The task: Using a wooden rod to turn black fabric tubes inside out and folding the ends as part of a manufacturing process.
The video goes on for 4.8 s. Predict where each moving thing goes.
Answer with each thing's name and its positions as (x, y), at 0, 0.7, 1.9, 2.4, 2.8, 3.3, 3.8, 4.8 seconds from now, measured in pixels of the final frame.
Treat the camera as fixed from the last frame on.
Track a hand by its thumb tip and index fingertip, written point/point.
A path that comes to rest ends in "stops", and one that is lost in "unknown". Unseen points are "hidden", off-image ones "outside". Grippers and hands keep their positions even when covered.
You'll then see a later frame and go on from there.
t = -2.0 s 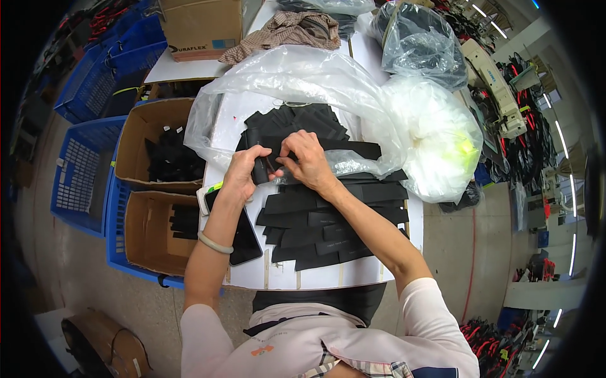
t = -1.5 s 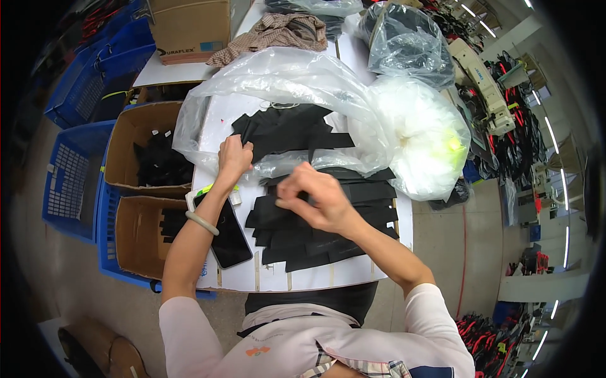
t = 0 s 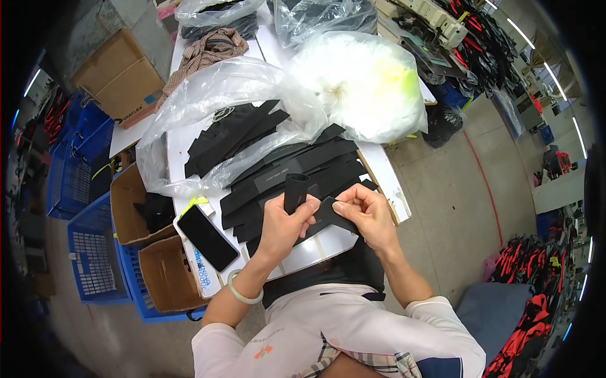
black fabric sleeve with printed text: (295, 192) (280, 215) (261, 207) (268, 201) (278, 196) (291, 200) (322, 221) (332, 229)
long black fabric strip: (329, 214) (355, 233) (326, 231) (317, 229) (310, 227) (321, 247) (332, 243) (348, 237)
left hand: (320, 205)/(321, 203) (278, 195)/(289, 208) (279, 195)/(274, 191) (285, 187)/(280, 178) (293, 181)/(295, 183) (324, 189)/(322, 201) (348, 214)/(333, 216) (350, 225)/(329, 229)
right hand: (337, 207)/(340, 204) (336, 232)/(341, 226) (303, 232)/(301, 225) (299, 231)/(295, 217) (308, 237)/(308, 220) (326, 252)/(331, 230) (324, 237)/(335, 209) (398, 215)/(402, 212)

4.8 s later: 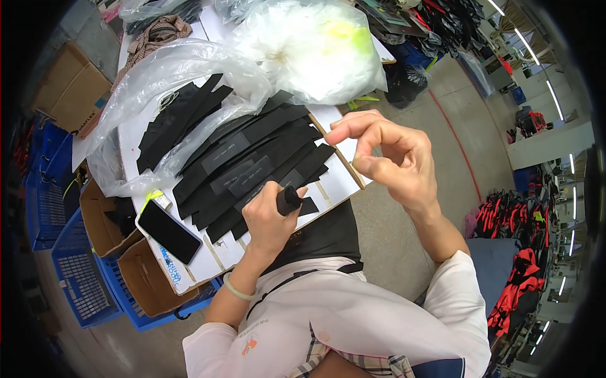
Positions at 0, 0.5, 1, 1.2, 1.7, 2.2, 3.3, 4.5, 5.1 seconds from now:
black fabric sleeve with printed text: (288, 199) (296, 212) (299, 212) (293, 222) (293, 214) (302, 261) (288, 161) (270, 195) (270, 195)
long black fabric strip: (307, 206) (305, 211) (309, 207) (297, 227) (290, 194) (308, 232) (290, 173) (266, 201) (266, 201)
black fabric sleeve with printed text: hidden hidden hidden hidden hidden hidden hidden (185, 125) (164, 124)
left hand: (307, 193)/(284, 200) (315, 201)/(293, 205) (328, 204)/(304, 212) (329, 242)/(306, 236) (323, 203)/(309, 194) (294, 284)/(311, 278) (299, 181)/(308, 190) (283, 225)/(278, 213) (201, 204)/(196, 191)
right hand: (353, 175)/(357, 170) (316, 228)/(323, 215) (316, 213)/(326, 203) (326, 203)/(312, 179) (303, 199)/(306, 191) (328, 241)/(314, 229) (279, 127)/(279, 130) (192, 129)/(190, 126) (168, 123)/(168, 118)

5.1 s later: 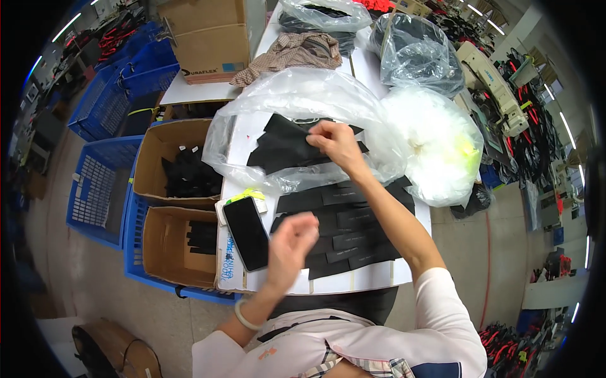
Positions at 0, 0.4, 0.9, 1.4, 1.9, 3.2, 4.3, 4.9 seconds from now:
black fabric sleeve with printed text: (308, 140) (348, 224) (382, 252) (365, 300) (369, 281) (382, 258) (395, 233) (381, 237)
left hand: (318, 235)/(317, 221) (349, 226)/(354, 229) (375, 251)/(370, 240) (364, 293)/(362, 292) (367, 292)/(372, 268) (375, 247)/(372, 246) (393, 231)/(390, 241) (380, 230)/(374, 239)
right hand: (312, 142)/(314, 137) (366, 252)/(369, 236) (399, 260)/(392, 243) (388, 289)/(382, 285) (383, 281)/(383, 278) (387, 242)/(389, 251) (405, 244)/(412, 231) (389, 243)/(394, 220)

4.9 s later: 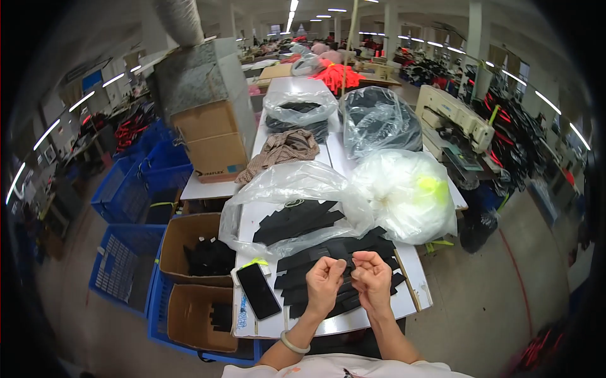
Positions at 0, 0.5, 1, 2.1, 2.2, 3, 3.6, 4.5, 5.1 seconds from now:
black fabric sleeve with printed text: (347, 267) (357, 268) (359, 270) (354, 262) (356, 262) (351, 278) (340, 290) (334, 269) (341, 270)
left hand: (343, 262)/(342, 270) (348, 260)/(346, 268) (353, 270)/(353, 266) (338, 272)/(347, 261) (339, 273)/(347, 262) (334, 280)/(346, 273) (331, 261)/(344, 258) (331, 245)/(333, 263) (340, 250)/(352, 261)
right hand: (356, 272)/(356, 254) (361, 276)/(360, 252) (368, 273)/(368, 263) (367, 265)/(372, 251) (369, 264)/(374, 250) (365, 275)/(358, 270) (336, 299)/(334, 305) (329, 279)/(332, 281) (335, 274)/(333, 284)

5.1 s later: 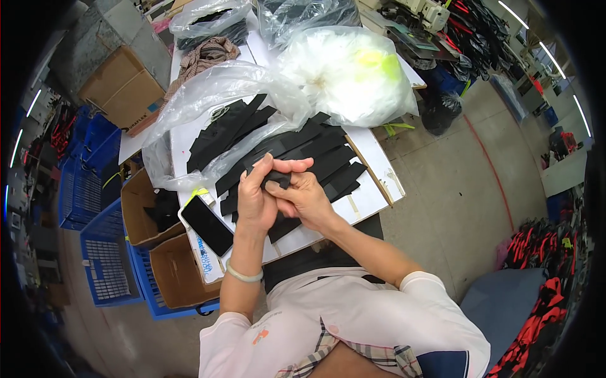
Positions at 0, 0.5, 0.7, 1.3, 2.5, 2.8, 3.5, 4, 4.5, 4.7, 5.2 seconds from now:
black fabric sleeve with printed text: (276, 180) (265, 180) (273, 180) (266, 179) (253, 170) (272, 161) (245, 166) (238, 164) (209, 154) (243, 151) (287, 146)
wooden rod: (369, 171) (369, 171) (369, 171) (369, 171) (369, 171) (371, 167) (319, 201) (288, 188) (286, 184) (283, 183) (306, 177)
left hand: (266, 156)/(285, 165) (240, 154)/(260, 177) (261, 150)/(267, 182) (251, 147)/(262, 173) (246, 141)/(250, 163) (253, 131)/(262, 151) (226, 133)/(236, 157) (251, 141)/(259, 177) (187, 144)/(233, 161) (210, 150)/(263, 170) (270, 135)/(286, 142)
right hand: (272, 186)/(275, 199) (274, 185)/(283, 220) (267, 194)/(275, 209) (279, 185)/(278, 189) (320, 183)/(322, 171) (394, 202)/(399, 200) (390, 239)/(393, 240) (357, 232)/(355, 231) (362, 232)/(356, 232) (342, 233)/(335, 236) (345, 232)/(337, 245)

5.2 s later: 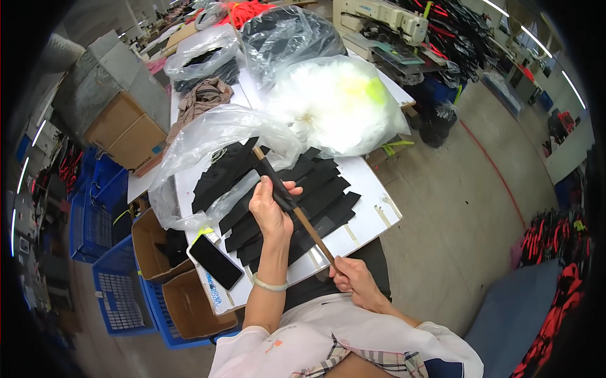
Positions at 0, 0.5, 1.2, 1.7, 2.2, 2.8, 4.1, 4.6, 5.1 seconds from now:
black fabric sleeve with printed text: (276, 186) (287, 202) (277, 238) (217, 256) (201, 268) (270, 244) (253, 247) (244, 244) (240, 247)
wooden rod: (298, 213) (362, 194) (354, 197) stops
long black fabric strip: hidden hidden (220, 183) (231, 179) (207, 190) (302, 251) (292, 261) (292, 253) (289, 265)
left hand: (260, 178)/(275, 182) (290, 199)/(289, 205) (284, 247)/(296, 254) (229, 253)/(233, 246) (208, 258)/(213, 251) (289, 245)/(293, 252) (260, 236)/(273, 234) (239, 232)/(258, 221) (246, 234)/(253, 232)
right hand: (341, 260)/(334, 273) (387, 221)/(388, 212) (268, 215)/(271, 218) (215, 200)/(208, 200) (205, 190)/(201, 188) (309, 265)/(308, 245) (283, 263)/(287, 260) stops

